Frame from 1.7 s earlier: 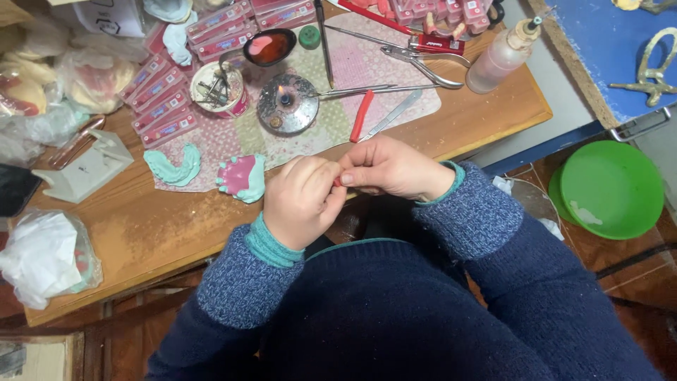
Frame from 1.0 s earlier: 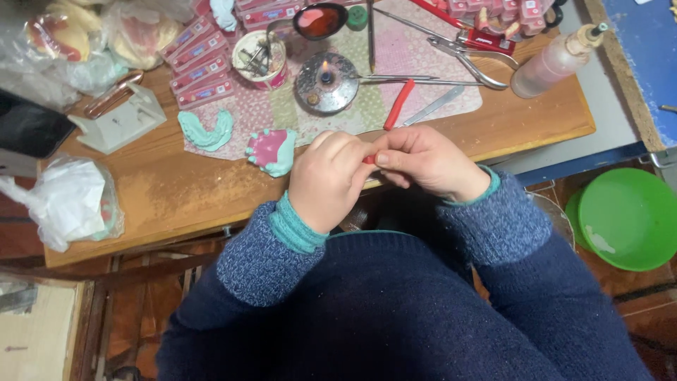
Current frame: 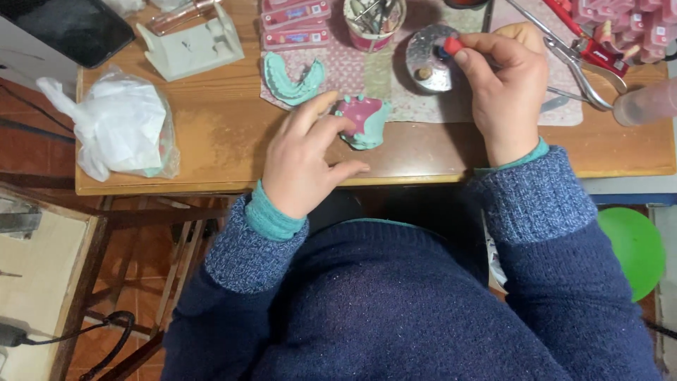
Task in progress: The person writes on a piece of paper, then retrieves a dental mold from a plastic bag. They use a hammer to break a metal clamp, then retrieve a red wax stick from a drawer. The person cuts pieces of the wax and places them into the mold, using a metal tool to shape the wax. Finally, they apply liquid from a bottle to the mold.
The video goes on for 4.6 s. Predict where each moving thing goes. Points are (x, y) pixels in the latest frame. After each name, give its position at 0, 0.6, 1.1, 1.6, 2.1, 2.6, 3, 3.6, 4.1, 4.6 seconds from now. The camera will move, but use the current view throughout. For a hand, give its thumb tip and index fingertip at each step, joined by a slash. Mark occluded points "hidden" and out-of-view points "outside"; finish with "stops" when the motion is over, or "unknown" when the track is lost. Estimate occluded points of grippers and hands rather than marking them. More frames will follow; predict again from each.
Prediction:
teal dental mold with pink palate: (362, 121) (366, 134) (361, 140) (360, 140) (358, 137) (357, 133) (359, 134) (369, 132) (365, 130) (374, 129)
small red wax piece: (452, 45) (387, 103) (362, 117) (362, 117) (360, 116) (359, 113) (367, 122) (380, 136) stops
red wax stick: (487, 101) (487, 101) (487, 101) (487, 101) (487, 101) (487, 101) (487, 101) (506, 98) (524, 117) (514, 113)
left hand: (363, 165)/(346, 126) (363, 165)/(359, 133) (365, 169)/(361, 141) (363, 171)/(361, 140) (363, 171)/(359, 141) (364, 172)/(360, 141) (363, 170)/(361, 139) (341, 151)/(361, 131) (371, 139)/(339, 120) (363, 113)/(373, 84)
right hand: (460, 57)/(464, 45) (405, 106)/(407, 100) (382, 122)/(381, 112) (378, 126)/(376, 109) (375, 124)/(374, 120) (372, 123)/(369, 113) (371, 123)/(370, 112) (514, 113)/(507, 101) (532, 112)/(538, 113) (523, 124)/(531, 120)

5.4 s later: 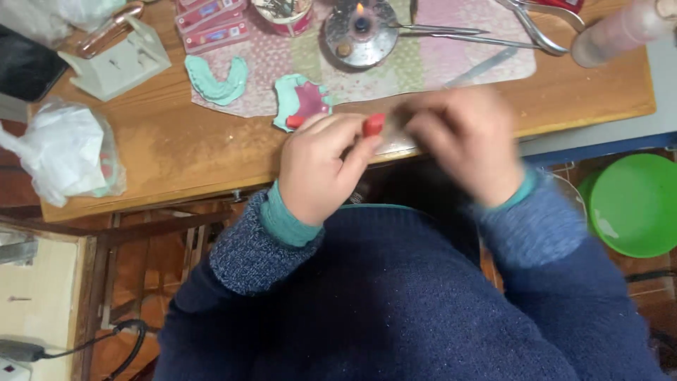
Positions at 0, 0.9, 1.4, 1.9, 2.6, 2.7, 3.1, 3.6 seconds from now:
red wax stick: (372, 125) (421, 111) (422, 111) (421, 112) (409, 89) (407, 85) (400, 72) (400, 72)
small red wax piece: hidden hidden hidden hidden (436, 110) (436, 110) (428, 135) (417, 168)
flat steel scalpel: (481, 68) (449, 117) (436, 119) (433, 122) (488, 115) (488, 109) (488, 81) (488, 81)
left hand: (377, 140)/(372, 128) (425, 120)/(416, 115) (423, 120)/(420, 115) (422, 121)/(419, 117) (418, 78)/(425, 75) (422, 78)/(433, 65) (450, 138)/(440, 124) (417, 177)/(414, 167)
right hand: (416, 120)/(417, 106) (469, 146)/(461, 120) (461, 157)/(442, 117) (463, 161)/(441, 118) (500, 124)/(502, 116) (526, 88)/(535, 86) (464, 133)/(452, 120) (420, 176)/(425, 164)

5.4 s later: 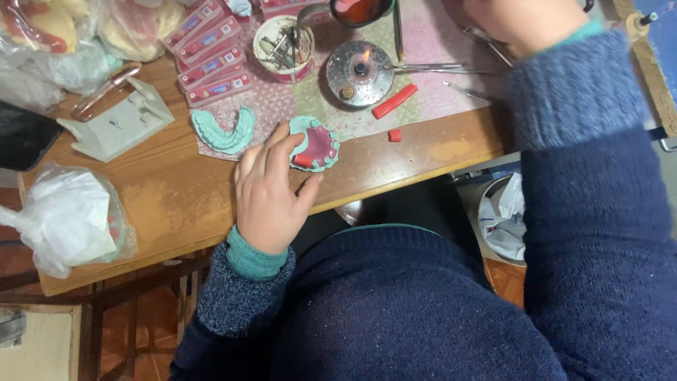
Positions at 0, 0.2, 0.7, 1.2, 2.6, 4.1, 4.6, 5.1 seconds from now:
thin metal wax carving tool: hidden (489, 35) (454, 61) (449, 67) (448, 77) (430, 145) (392, 161) (431, 151)
left hand: (318, 179)/(297, 136) (320, 177)/(301, 136) (322, 178)/(312, 149) (328, 175)/(297, 132) (318, 172)/(309, 151) stops

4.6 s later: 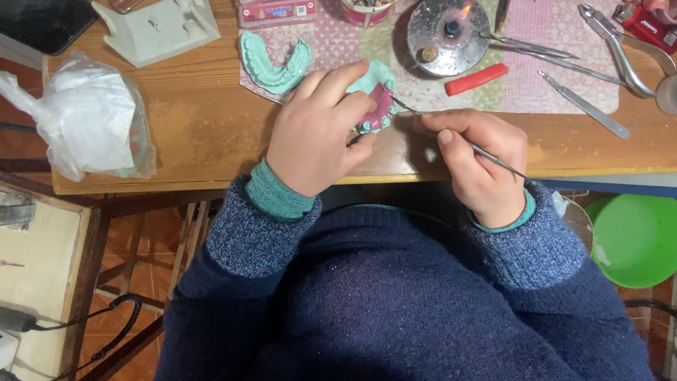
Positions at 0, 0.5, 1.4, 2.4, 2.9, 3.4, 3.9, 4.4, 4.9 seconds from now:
teal dental mold with pink palate: (373, 97) (374, 98) (370, 95) (386, 98) (384, 101) (378, 101) (362, 112) stops
small red wax piece: (467, 115) (467, 115) (467, 115) (467, 115) (467, 115) (464, 113) (458, 140) (407, 189) (414, 208)
thin metal wax carving tool: (463, 140) (519, 139) (433, 176) hidden hidden (604, 25) stops
steel pliers: (624, 45) (624, 45) (624, 45) hidden (572, 5) (582, 2) stops
left hand: (369, 136)/(364, 110) (369, 134)/(365, 110) (372, 133)/(367, 107) (371, 130)/(372, 85) (372, 133)/(373, 91) (368, 131)/(371, 79) (382, 156)/(367, 109) (399, 188)/(405, 188) (404, 205)/(407, 202)
right hand: (447, 129)/(430, 121) (471, 112)/(452, 109) (420, 161)/(407, 154) (642, 5)/outside outside (490, 105)/(488, 92) (456, 143)/(466, 127) (401, 199)/(412, 174) (402, 210)/(414, 195)

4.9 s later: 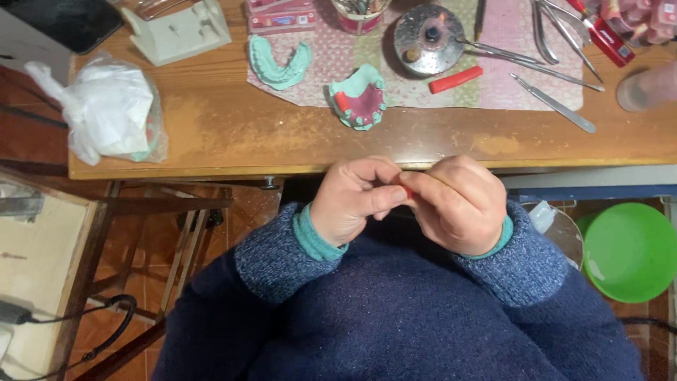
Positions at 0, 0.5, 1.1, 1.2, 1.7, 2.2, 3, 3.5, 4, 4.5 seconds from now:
teal dental mold with pink palate: (358, 98) (358, 98) (358, 98) (358, 98) (361, 100) (360, 100) (366, 95) (363, 94) (370, 96) (371, 112)
red wax stick: (456, 79) (456, 79) (456, 79) (456, 79) (456, 79) (456, 79) (456, 79) (456, 79) (451, 77) (465, 99)
small red wax piece: (406, 194) (416, 168) (428, 135) (459, 49) (451, 21) (372, 125) hidden hidden (366, 112) (366, 112)
left hand: (398, 193)/(401, 191) (403, 194)/(409, 191) (392, 182)/(408, 152) (389, 177)/(391, 117) (365, 132)/(362, 96) (361, 131)/(364, 104) (358, 130)/(366, 102) (357, 131)/(365, 101) (372, 132)/(362, 91) (344, 133)/(398, 69)
right hand: (395, 194)/(405, 176) (404, 191)/(410, 177) (433, 135)/(439, 114) (462, 70)/(467, 50) (461, 35)/(458, 17) (381, 128)/(383, 119) (382, 126)/(381, 123) (377, 126)/(378, 124) (444, 101)/(441, 69) (479, 105)/(485, 96)

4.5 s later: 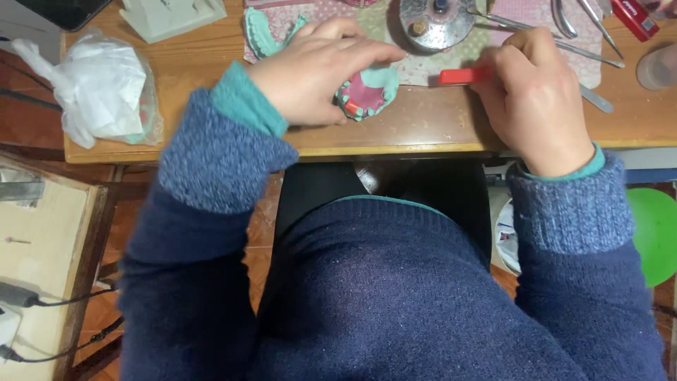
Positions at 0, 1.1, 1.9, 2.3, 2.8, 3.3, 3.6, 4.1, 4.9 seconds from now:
teal dental mold with pink palate: (367, 90) (396, 85) stops
red wax stick: (467, 75) (473, 114) (476, 105) (479, 102) (481, 100) (480, 104) hidden hidden hidden
small red wax piece: hidden hidden hidden hidden hidden (575, 105) (575, 105) (613, 87) hidden
flat steel scalpel: (594, 99) (569, 90) (511, 115) (500, 110) (529, 85) (560, 59) hidden hidden (577, 95)
left hand: (340, 114)/(395, 43) (467, 124)/(472, 108) (480, 113)/(467, 108) (481, 111)/(471, 107) (481, 112)/(471, 107) (478, 113)/(487, 91) outside outside (454, 181)/(462, 182)
right hand: (481, 80)/(487, 69) (591, 107)/(586, 79) (520, 140)/(509, 118) (514, 144)/(501, 110) (510, 141)/(496, 113) (558, 85)/(557, 68) (531, 102)/(517, 79) (517, 107)/(525, 88) (452, 182)/(463, 163)

